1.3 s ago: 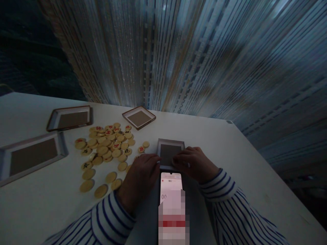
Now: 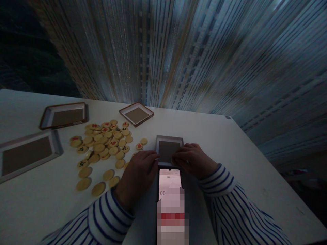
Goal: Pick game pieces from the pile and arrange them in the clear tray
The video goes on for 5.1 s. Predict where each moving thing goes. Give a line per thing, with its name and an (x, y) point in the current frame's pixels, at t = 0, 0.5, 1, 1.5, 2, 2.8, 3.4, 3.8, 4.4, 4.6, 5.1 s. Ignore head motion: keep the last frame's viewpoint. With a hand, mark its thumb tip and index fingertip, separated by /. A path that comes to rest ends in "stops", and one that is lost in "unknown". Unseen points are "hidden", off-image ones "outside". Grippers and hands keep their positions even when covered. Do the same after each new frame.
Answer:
right hand: (176, 160)/(173, 163) (176, 161)/(173, 163) (175, 161)/(173, 163) (177, 159)/(174, 157) (188, 153)/(184, 148) (179, 160)/(173, 160) (186, 154)/(181, 150) (187, 152)/(182, 147) stops

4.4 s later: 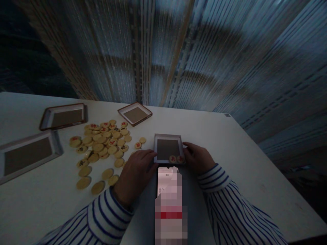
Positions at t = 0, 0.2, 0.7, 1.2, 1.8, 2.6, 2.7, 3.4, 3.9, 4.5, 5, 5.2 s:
round wooden game piece with red character: (98, 187) (98, 187) (98, 187) (98, 187) (98, 187) (98, 187) (98, 187) (98, 187) (93, 189) (84, 189) (93, 187) (92, 189)
left hand: (156, 163)/(158, 154) (157, 163)/(158, 153) (159, 162)/(161, 161) (155, 177)/(157, 176) (103, 208)/(110, 201) (96, 196)/(94, 185) (95, 196)/(93, 185) (95, 194)/(97, 184) (87, 198)/(92, 184) (77, 200)/(80, 186) (80, 201)/(87, 185) (79, 203)/(84, 189)
right hand: (184, 149)/(180, 144) (185, 148)/(182, 142) (185, 147)/(181, 143) (185, 148)/(181, 144) (178, 155)/(174, 151) (136, 179)/(129, 172) (134, 178)/(128, 172) (135, 181)/(129, 176) stops

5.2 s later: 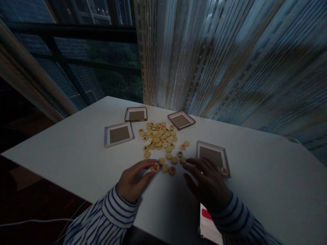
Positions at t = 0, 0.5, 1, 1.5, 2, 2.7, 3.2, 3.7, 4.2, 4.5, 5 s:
round wooden game piece with red character: (155, 167) (156, 166) (171, 152) (197, 143) (209, 156) (211, 160) stops
left hand: (152, 172)/(155, 164) (154, 171)/(154, 161) (170, 157)/(170, 148) (199, 148)/(197, 139) (211, 160)/(206, 153) (213, 164)/(212, 159) (213, 165)/(211, 155) (213, 163)/(212, 157) (212, 160)/(211, 158) (212, 160)/(209, 158) (212, 161)/(213, 159)
right hand: (187, 173)/(182, 167) (187, 173)/(183, 167) (201, 165)/(197, 166) (225, 156)/(220, 156) (220, 161)/(217, 160) (218, 166)/(215, 156) (216, 167)/(217, 160) (213, 167)/(216, 157) (214, 167)/(215, 160) (215, 166)/(216, 161) (212, 166)/(213, 158)

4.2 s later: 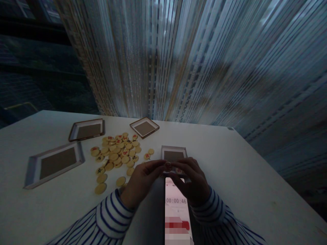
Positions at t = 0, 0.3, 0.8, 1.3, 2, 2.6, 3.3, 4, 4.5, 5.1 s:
round wooden game piece with red character: (168, 166) (168, 167) (169, 166) (170, 167) (177, 164) (173, 162) hidden hidden hidden hidden
left hand: (166, 167)/(168, 164) (166, 166)/(167, 164) (167, 167)/(170, 164) (167, 168)/(170, 166) (162, 165)/(162, 162) (159, 167)/(162, 161) (158, 169)/(162, 161) stops
right hand: (171, 172)/(170, 165) (171, 171)/(171, 166) (170, 172)/(169, 163) (170, 172)/(169, 166) (177, 166)/(175, 161) (176, 166)/(173, 166) (171, 169)/(171, 171) (172, 168)/(171, 169) (173, 168)/(171, 172) (173, 168)/(171, 172)

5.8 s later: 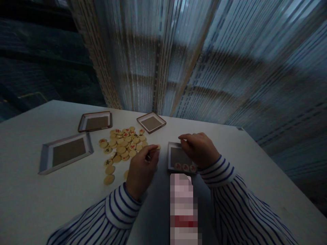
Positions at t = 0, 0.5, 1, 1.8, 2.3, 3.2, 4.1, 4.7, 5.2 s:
round wooden game piece with black character: hidden (153, 168) (153, 168) hidden hidden (147, 151) (144, 155) stops
left hand: (157, 152)/(157, 148) (148, 149)/(148, 145) (141, 155)/(144, 151) (139, 154)/(142, 150) (140, 155)/(142, 150) (135, 152)/(139, 147) (144, 160)/(145, 148) (146, 162)/(148, 152) (146, 161)/(148, 153)
right hand: (183, 141)/(178, 139) (181, 146)/(178, 145) (159, 163)/(158, 157) (154, 165)/(155, 163) (154, 165)/(155, 164) (151, 155)/(152, 149) (149, 153)/(146, 150) (149, 153)/(146, 155) (151, 154)/(148, 154)

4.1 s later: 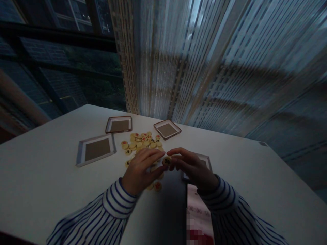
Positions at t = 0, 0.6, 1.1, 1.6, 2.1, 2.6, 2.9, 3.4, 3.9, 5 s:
round wooden game piece with black character: (167, 161) (168, 162) (168, 162) (168, 166) (170, 171) hidden hidden hidden hidden hidden
left hand: (165, 165)/(167, 154) (167, 168)/(169, 158) (167, 167)/(168, 159) (169, 172)/(167, 164) (156, 161)/(158, 151) (147, 151)/(148, 144) (148, 153)/(149, 149) (128, 190)/(132, 182) (131, 184)/(127, 177) (124, 186)/(128, 177)
right hand: (171, 159)/(167, 156) (170, 159)/(167, 161) (171, 160)/(168, 160) (166, 171)/(163, 167) (172, 173)/(168, 173) (170, 175)/(170, 175) (171, 173)/(172, 171) (168, 177)/(166, 174) (150, 177)/(151, 175) (151, 178)/(151, 176)

